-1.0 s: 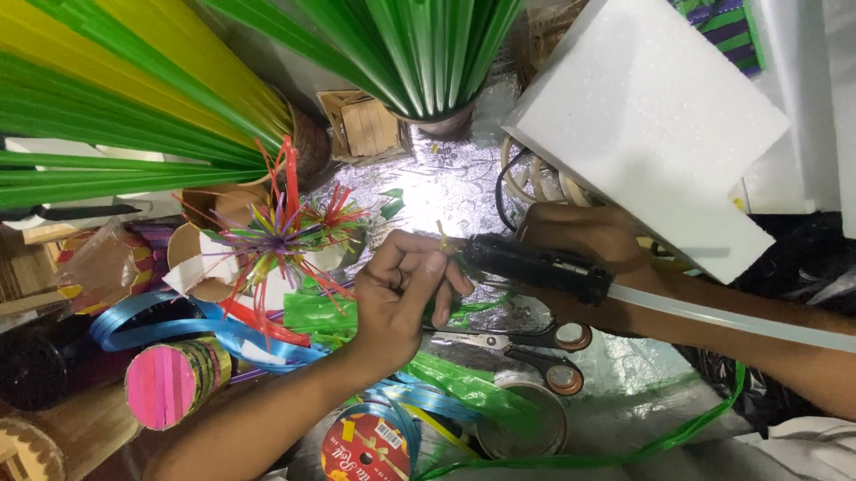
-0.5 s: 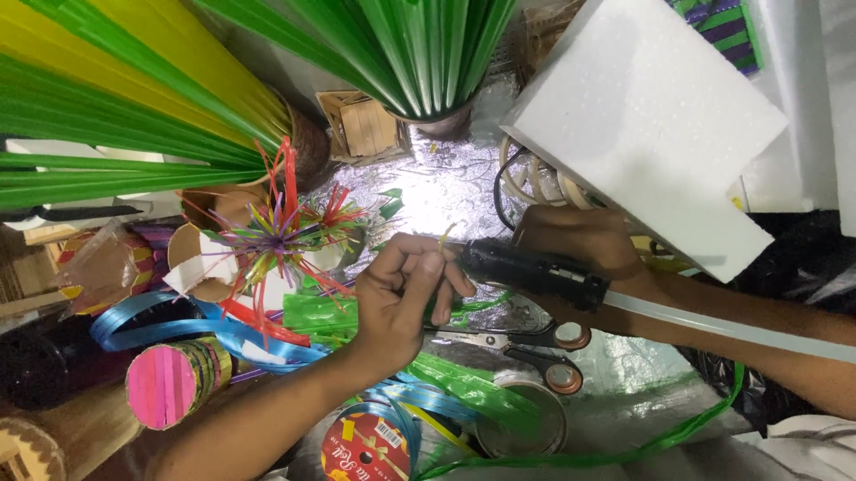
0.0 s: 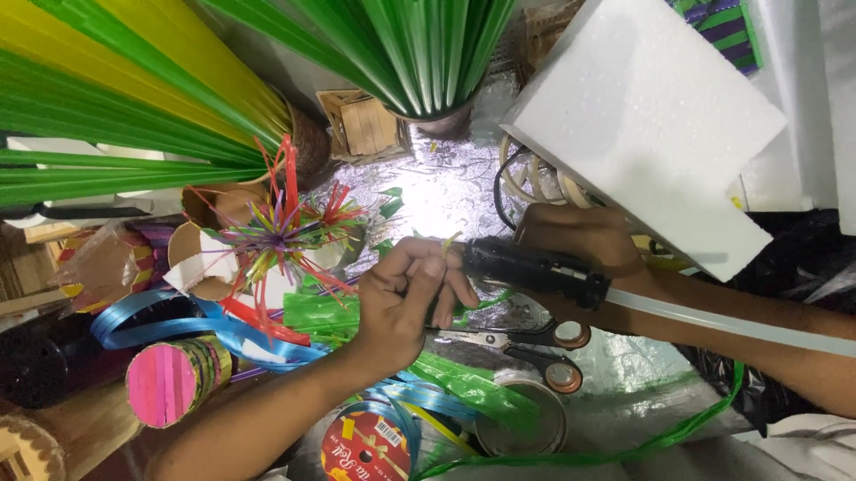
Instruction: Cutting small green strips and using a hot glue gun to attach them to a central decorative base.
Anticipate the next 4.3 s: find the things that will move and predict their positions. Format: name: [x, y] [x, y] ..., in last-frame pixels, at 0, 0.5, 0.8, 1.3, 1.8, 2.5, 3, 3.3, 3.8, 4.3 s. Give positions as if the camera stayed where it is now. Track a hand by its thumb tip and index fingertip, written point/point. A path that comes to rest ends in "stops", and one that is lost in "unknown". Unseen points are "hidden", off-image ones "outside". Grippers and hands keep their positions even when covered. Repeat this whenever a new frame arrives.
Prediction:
black hot glue gun: [534, 269] [537, 273] [535, 273] [531, 273] [528, 274] [531, 269] [515, 282] [514, 285] [436, 247] [398, 211]
small yellow-green strip: [447, 247] [437, 246] [441, 248] [447, 244] [446, 241] [434, 249] [421, 267] [428, 260] [425, 336] [435, 322]
left hand: [435, 257]/[456, 264] [437, 259]/[444, 257] [434, 256]/[441, 253] [439, 256]/[440, 250] [440, 258]/[439, 250] [424, 259]/[435, 257] [416, 277]/[424, 269] [418, 273]/[430, 267] [418, 343]/[420, 341] [422, 332]/[427, 327]
right hand: [506, 268]/[517, 277] [504, 260]/[528, 280] [505, 268]/[528, 283] [508, 269]/[526, 281] [502, 271]/[523, 277] [501, 274]/[509, 269] [493, 285]/[498, 276] [498, 295]/[500, 282] [483, 262]/[450, 213] [439, 232]/[425, 187]

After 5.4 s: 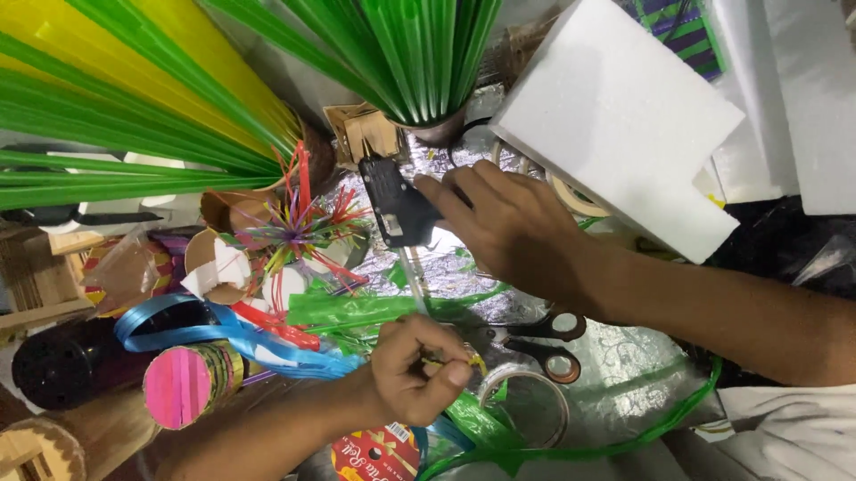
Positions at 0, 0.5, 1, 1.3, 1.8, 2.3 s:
black hot glue gun: [397, 206] [382, 190] stops
small yellow-green strip: [476, 362] [513, 422] [494, 348] [481, 322] [452, 269] [465, 279]
left hand: [465, 365]/[464, 353] [487, 418]/[492, 398] [482, 357]/[484, 352] [471, 333]/[471, 330] [448, 283]/[456, 291] [455, 292]/[460, 301]
right hand: [468, 200]/[423, 178] [448, 209]/[413, 175] [412, 230]/[409, 174] [416, 238]/[411, 178] [497, 219]/[468, 213] [489, 258]/[455, 262]

